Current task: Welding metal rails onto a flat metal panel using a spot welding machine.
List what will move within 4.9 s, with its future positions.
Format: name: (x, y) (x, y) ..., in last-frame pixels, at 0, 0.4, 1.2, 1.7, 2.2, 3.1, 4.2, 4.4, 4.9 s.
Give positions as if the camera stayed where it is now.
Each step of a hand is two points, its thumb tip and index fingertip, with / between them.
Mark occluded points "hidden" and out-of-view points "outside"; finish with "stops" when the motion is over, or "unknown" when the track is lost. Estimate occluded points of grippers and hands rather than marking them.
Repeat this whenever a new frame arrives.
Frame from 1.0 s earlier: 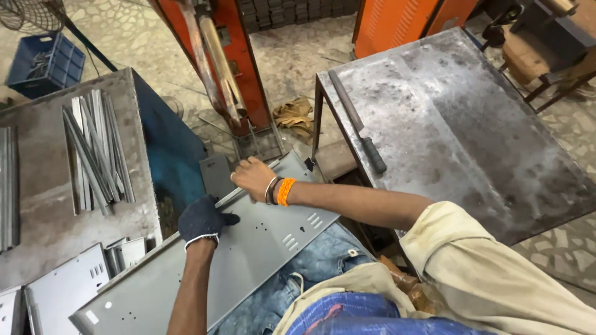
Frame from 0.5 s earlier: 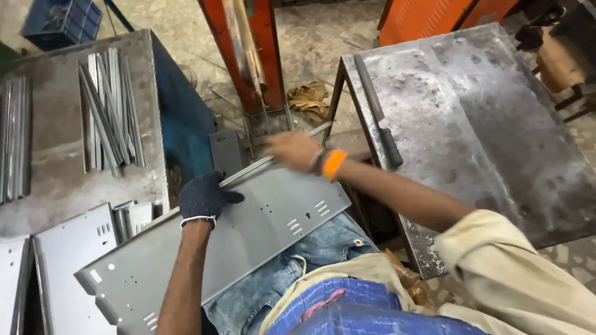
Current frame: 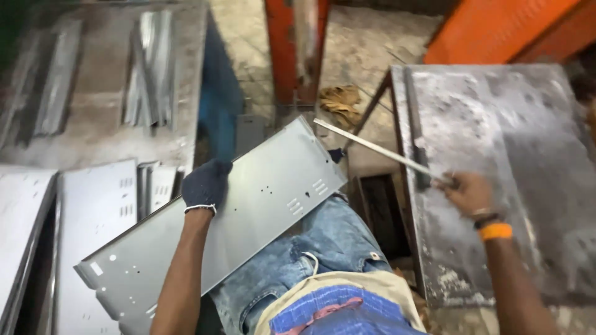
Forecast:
flat grey metal panel with vent slots: (216, 228) (135, 256) (218, 151) stops
thin metal rail: (382, 152) (292, 149) (414, 133) (461, 138) stops
flat file with black handle: (416, 130) (416, 130) (416, 130) (416, 130) (405, 143) (328, 144) (329, 171) (325, 122) (321, 131)
left hand: (231, 166)/(224, 170) (97, 208)/(98, 213) (354, 175)/(353, 158) (380, 165)/(378, 152) (309, 93)/(311, 91) (320, 48)/(332, 53) (312, 71)/(321, 75) (313, 31)/(324, 36) (310, 39)/(321, 41)
right hand: (435, 185)/(444, 177) (346, 177)/(345, 176) (435, 185)/(434, 183) (450, 159)/(456, 156) (396, 157)/(405, 141) (334, 157)/(321, 158) (334, 176)/(325, 187) (332, 135)/(321, 147) (327, 147)/(324, 163)

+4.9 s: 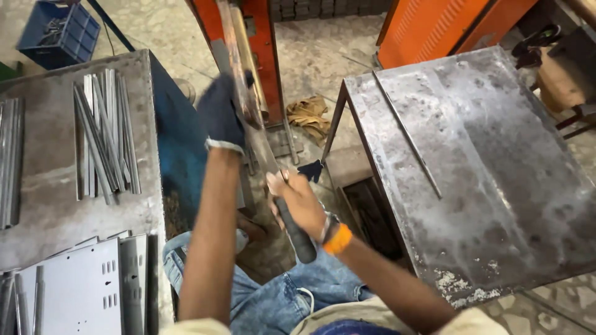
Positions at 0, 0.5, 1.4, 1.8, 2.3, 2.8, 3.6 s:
flat file with black handle: (268, 163) (318, 162) (276, 117) (272, 148) (278, 194) (280, 179) (379, 171)
left hand: (230, 80)/(243, 78) (235, 98)/(254, 97) (200, 128)/(210, 119) (211, 64)/(227, 54) (232, 92)/(251, 87) (234, 80)/(252, 80) (229, 171)/(236, 171)
right hand: (272, 181)/(275, 197) (363, 213)/(345, 175) (348, 117)/(315, 94) (293, 210)/(297, 170) (285, 224)/(278, 225) (281, 204)/(278, 214) (372, 177)/(374, 177)

